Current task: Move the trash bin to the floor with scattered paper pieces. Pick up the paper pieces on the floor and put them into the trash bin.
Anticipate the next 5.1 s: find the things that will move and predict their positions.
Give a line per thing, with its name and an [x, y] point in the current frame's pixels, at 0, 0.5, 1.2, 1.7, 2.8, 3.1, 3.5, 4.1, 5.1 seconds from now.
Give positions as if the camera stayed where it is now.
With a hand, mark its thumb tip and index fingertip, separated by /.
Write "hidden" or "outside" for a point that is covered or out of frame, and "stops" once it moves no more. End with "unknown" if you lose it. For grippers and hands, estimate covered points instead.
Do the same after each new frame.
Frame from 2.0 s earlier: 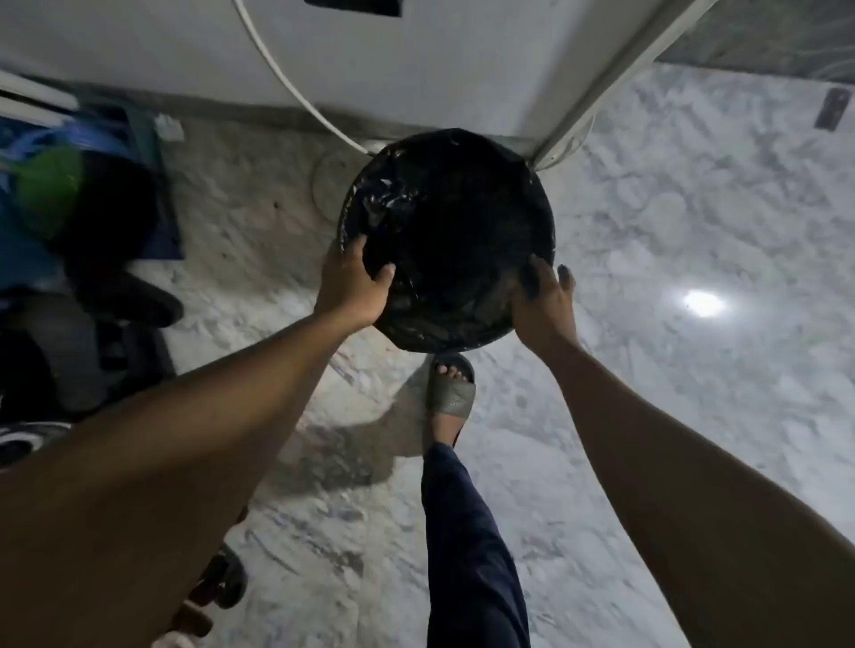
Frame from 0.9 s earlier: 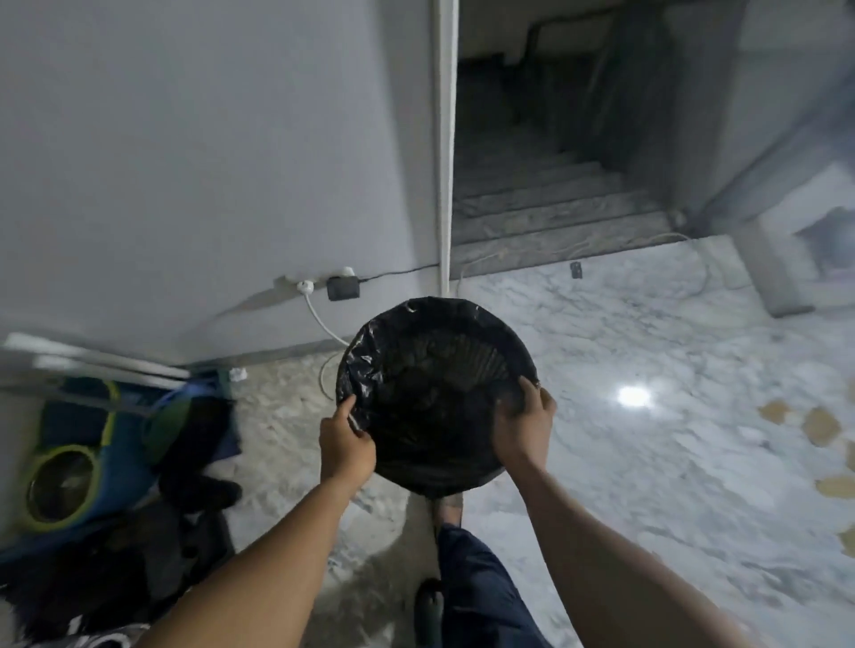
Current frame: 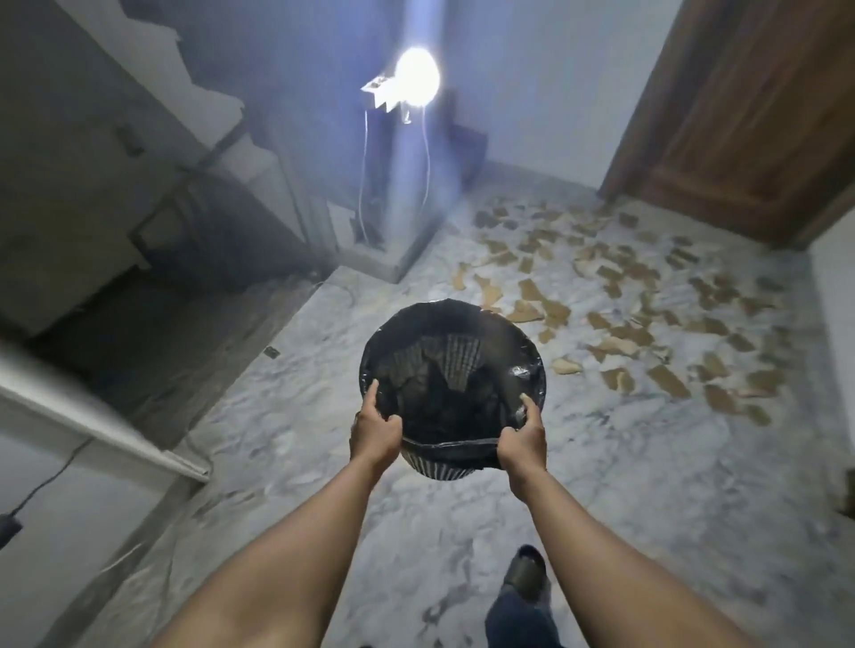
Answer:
black mesh trash bin with liner: [452, 387] [567, 313] [561, 223] [565, 231] [518, 226] [506, 216] [502, 226] stops
small bunch of torn brown paper: hidden hidden hidden [469, 295] [469, 295] [469, 295] [469, 295] [469, 299] [489, 314]
left hand: [394, 420]/[379, 380] [535, 332]/[509, 304] [521, 217]/[520, 207] [545, 225]/[549, 217] [502, 226]/[497, 216] [498, 218]/[494, 212] [489, 270]/[486, 263] [465, 308]/[465, 301] [487, 324]/[487, 318]
right hand: [513, 433]/[520, 393] [589, 343]/[627, 330] [581, 238]/[601, 230] [575, 242]/[587, 242] [524, 238]/[533, 232] [512, 224]/[521, 218] [498, 255]/[502, 251] [482, 316]/[488, 301] [499, 306]/[507, 298]

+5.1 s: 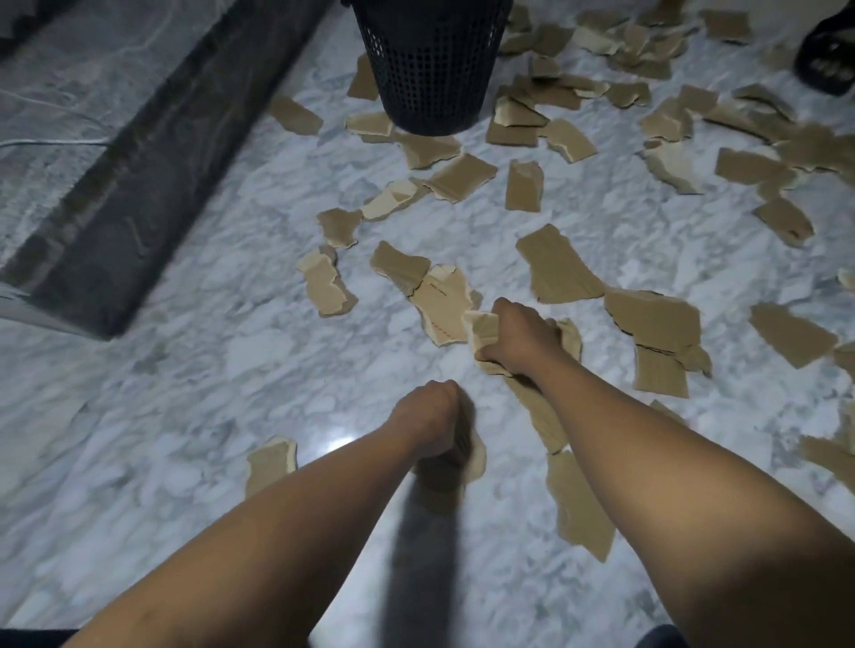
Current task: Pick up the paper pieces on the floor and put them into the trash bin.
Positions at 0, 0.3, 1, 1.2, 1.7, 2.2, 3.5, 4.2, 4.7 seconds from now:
small bunch of torn brown paper: [452, 454] [439, 451] [447, 462] [449, 482] [343, 447] [335, 434] [297, 260] [351, 223] [392, 216]
large bunch of torn brown paper: [497, 341] [528, 330] [522, 333] [478, 323] [438, 328] [452, 345] [386, 285] [529, 274] [493, 227]
left hand: [448, 437]/[445, 407] [442, 430]/[438, 398] [462, 473]/[443, 407] [441, 449]/[460, 403] [372, 454]/[322, 413] [366, 438]/[323, 409] [322, 270]/[285, 262] [371, 240]/[332, 221] [401, 244]/[374, 209]
right hand: [476, 354]/[497, 320] [499, 318]/[536, 316] [498, 311]/[529, 301] [460, 302]/[484, 295] [431, 324]/[452, 304] [433, 346]/[464, 309] [380, 286]/[401, 263] [507, 262]/[561, 254] [494, 225]/[520, 199]

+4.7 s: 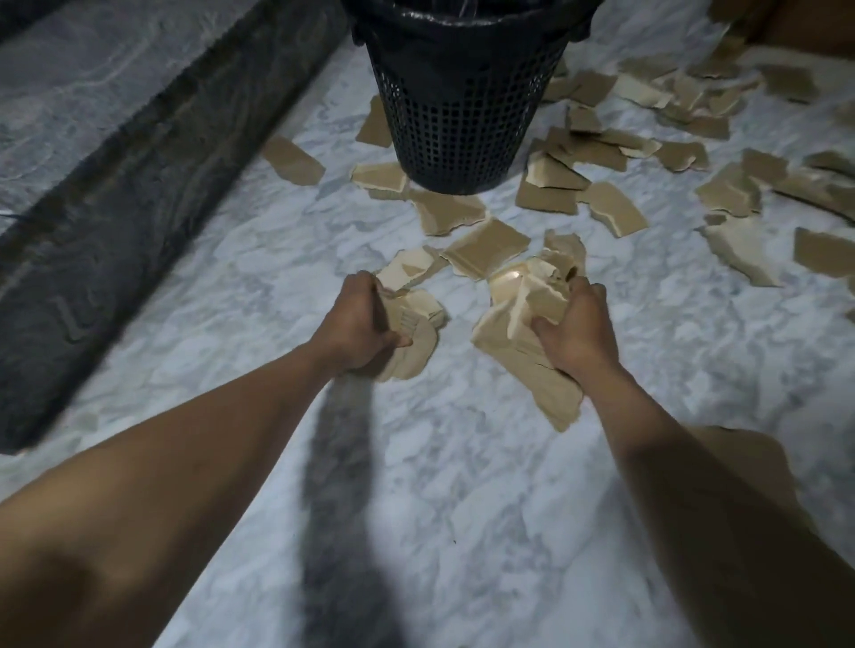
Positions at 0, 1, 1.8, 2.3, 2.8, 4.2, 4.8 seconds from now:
small bunch of torn brown paper: [399, 334] [396, 450] [479, 451] [487, 465] [519, 504] [483, 477] [482, 473]
large bunch of torn brown paper: [530, 334] [531, 485] outside outside outside [729, 528] [682, 435]
left hand: [408, 339]/[378, 292] [401, 444]/[373, 424] [505, 471]/[456, 422] [489, 476]/[462, 421] [539, 540]/[497, 476] [510, 490]/[463, 445] [508, 487]/[464, 452]
right hand: [528, 319]/[561, 288] [511, 484]/[538, 419] outside/[667, 645] outside [706, 639]/[771, 624] [710, 489]/[755, 484] [691, 407]/[708, 390]

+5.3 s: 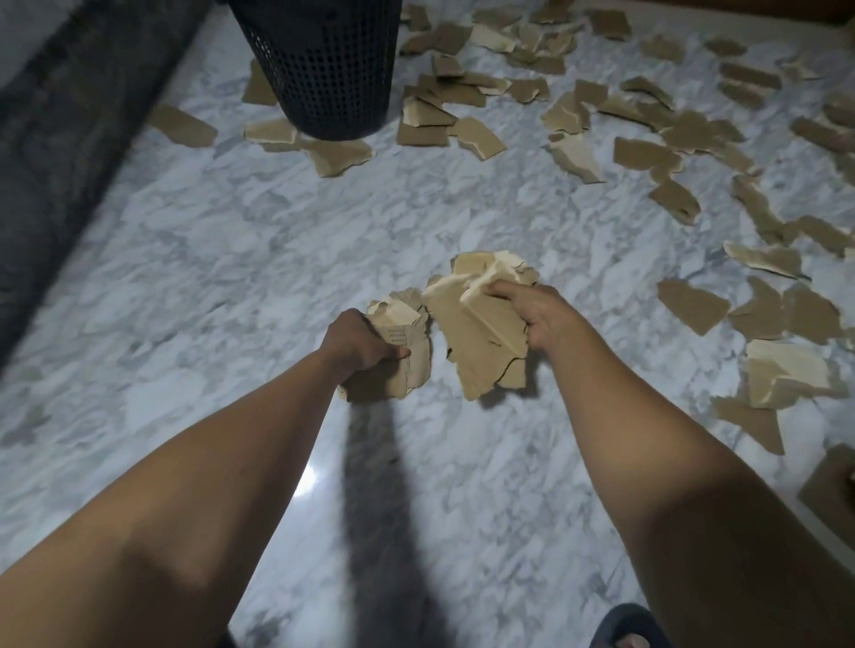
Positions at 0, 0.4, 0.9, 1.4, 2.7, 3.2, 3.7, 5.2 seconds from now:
small bunch of torn brown paper: [393, 347] [389, 350] [385, 335] [291, 51] hidden hidden hidden hidden
large bunch of torn brown paper: [481, 321] [470, 347] [475, 326] [403, 79] hidden hidden hidden hidden
bunch of tan cardboard scraps: [708, 521] [708, 521] [708, 521] [708, 521] [708, 521] [718, 482] [614, 387] [609, 426]
bunch of cream and brown scraps: [832, 490] [832, 490] [832, 490] [832, 490] [832, 490] [832, 490] [742, 446] [629, 359]
left hand: [409, 350]/[373, 332] [411, 350]/[374, 332] [394, 330]/[366, 329] [291, 58]/[266, 48] [616, 295]/[595, 283] [663, 508]/[678, 473] [588, 422]/[556, 368] [576, 400]/[567, 368]
right hand: [476, 294]/[488, 299] [458, 317]/[483, 308] [476, 306]/[481, 308] [435, 63]/[453, 54] [663, 299]/[667, 281] [800, 517]/outside [685, 461]/[715, 469] [603, 353]/[670, 342]

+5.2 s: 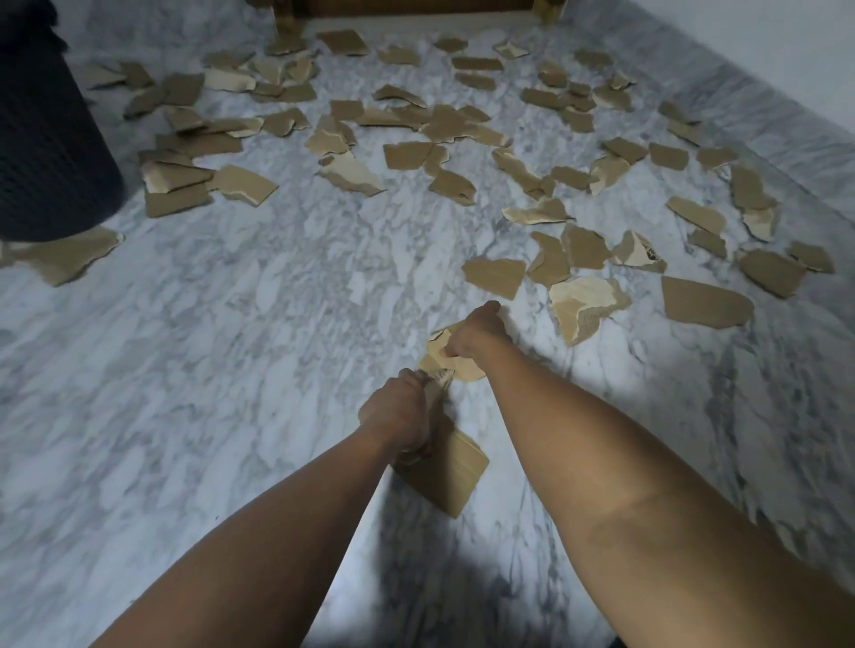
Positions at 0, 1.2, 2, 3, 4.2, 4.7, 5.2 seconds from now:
bunch of tan cardboard scraps: [434, 441] [509, 358] [509, 319] [587, 288] [426, 268] [367, 225] [370, 195]
bunch of cream and brown scraps: [452, 353] [579, 299] [531, 240] [710, 272] [566, 200] [501, 223] [458, 212]
left hand: [423, 413]/[406, 383] [485, 348]/[487, 299] [503, 330]/[489, 290] [578, 301]/[558, 286] [436, 270]/[395, 238] [369, 233]/[337, 189] [371, 211]/[358, 185]
right hand: [437, 352]/[489, 316] [557, 302]/[593, 292] [533, 253]/[557, 235] [687, 280]/[711, 269] [545, 209]/[559, 211] [491, 232]/[504, 227] [436, 226]/[467, 225]

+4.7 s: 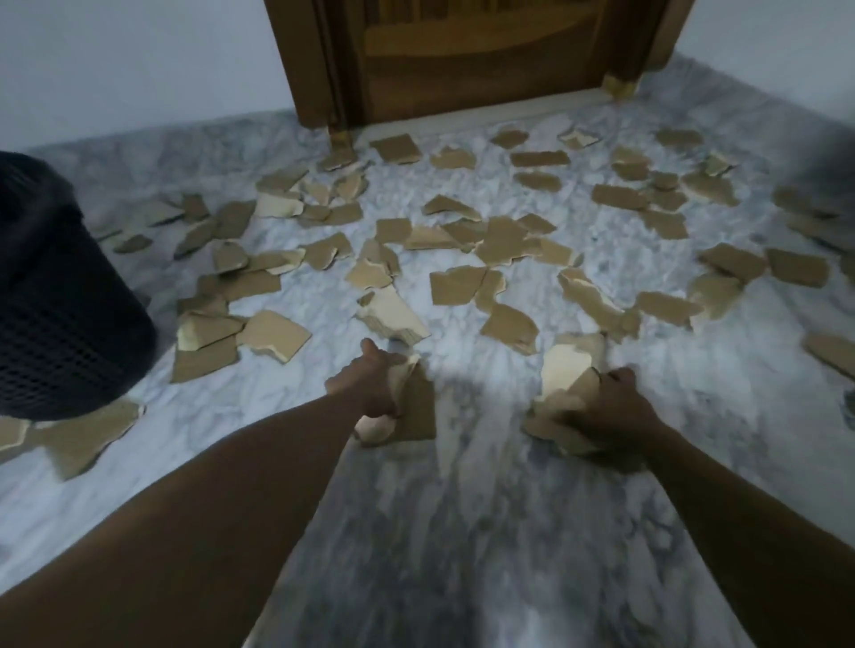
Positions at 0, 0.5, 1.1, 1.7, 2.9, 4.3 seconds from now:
bunch of tan cardboard scraps: [401, 401] [415, 357] [403, 353] [374, 378] [224, 353] [245, 410]
bunch of cream and brown scraps: [572, 394] [517, 384] [511, 323] [444, 333] [349, 378] [324, 362]
left hand: [403, 410]/[370, 348] [409, 369]/[398, 328] [394, 359]/[374, 317] [367, 382]/[337, 347] [230, 361]/[186, 352] [247, 424]/[236, 405]
right hand: [559, 408]/[576, 392] [486, 401]/[527, 391] [479, 324]/[516, 324] [419, 349]/[447, 327] [342, 409]/[350, 343] [306, 391]/[316, 366]

